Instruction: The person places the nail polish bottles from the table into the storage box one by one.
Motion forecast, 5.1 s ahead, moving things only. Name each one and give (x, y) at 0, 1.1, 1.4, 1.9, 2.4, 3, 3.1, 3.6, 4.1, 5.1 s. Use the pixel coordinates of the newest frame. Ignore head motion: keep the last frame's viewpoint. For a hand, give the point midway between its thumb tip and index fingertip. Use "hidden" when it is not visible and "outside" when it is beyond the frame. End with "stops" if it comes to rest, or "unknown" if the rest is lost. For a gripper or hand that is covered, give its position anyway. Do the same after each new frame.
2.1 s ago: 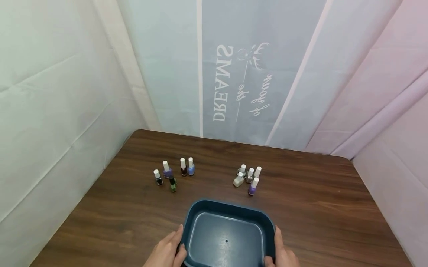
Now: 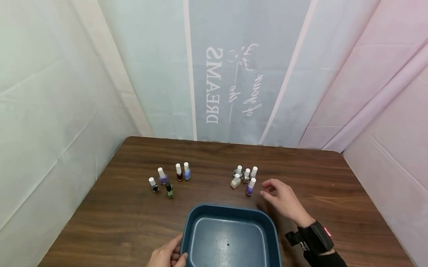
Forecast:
right hand: (267, 192) (254, 188) (254, 189) (255, 189) (256, 190) (258, 190) (258, 190) (259, 187) (262, 185) (253, 185)

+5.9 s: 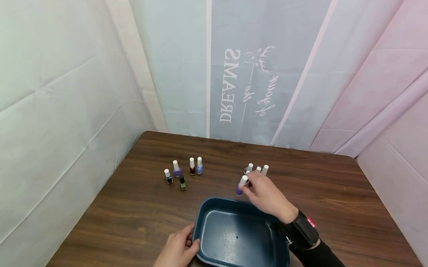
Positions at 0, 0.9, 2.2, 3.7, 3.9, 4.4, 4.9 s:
purple nail polish bottle with white cap: (241, 186) (217, 200) (209, 208) stops
right hand: (244, 190) (221, 203) (213, 214) stops

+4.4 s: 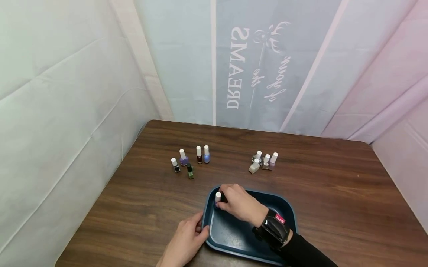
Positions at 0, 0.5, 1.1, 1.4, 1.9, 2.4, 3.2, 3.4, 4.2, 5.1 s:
right hand: (221, 204) (222, 203) (226, 201) (227, 200) (229, 197) (238, 187) (263, 164) (263, 161) (262, 164) (260, 166)

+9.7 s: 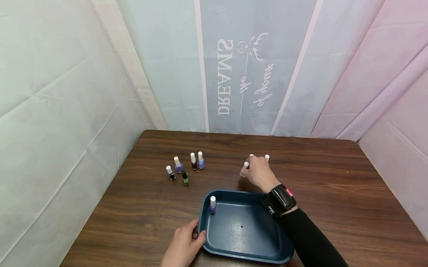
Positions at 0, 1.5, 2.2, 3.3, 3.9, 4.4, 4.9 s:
milky white nail polish bottle with white cap: (244, 169) (238, 173) (233, 176) (229, 184) (227, 189) (227, 192) (227, 196)
right hand: (251, 171) (245, 175) (241, 179) (235, 187) (234, 192) (232, 197) (233, 201)

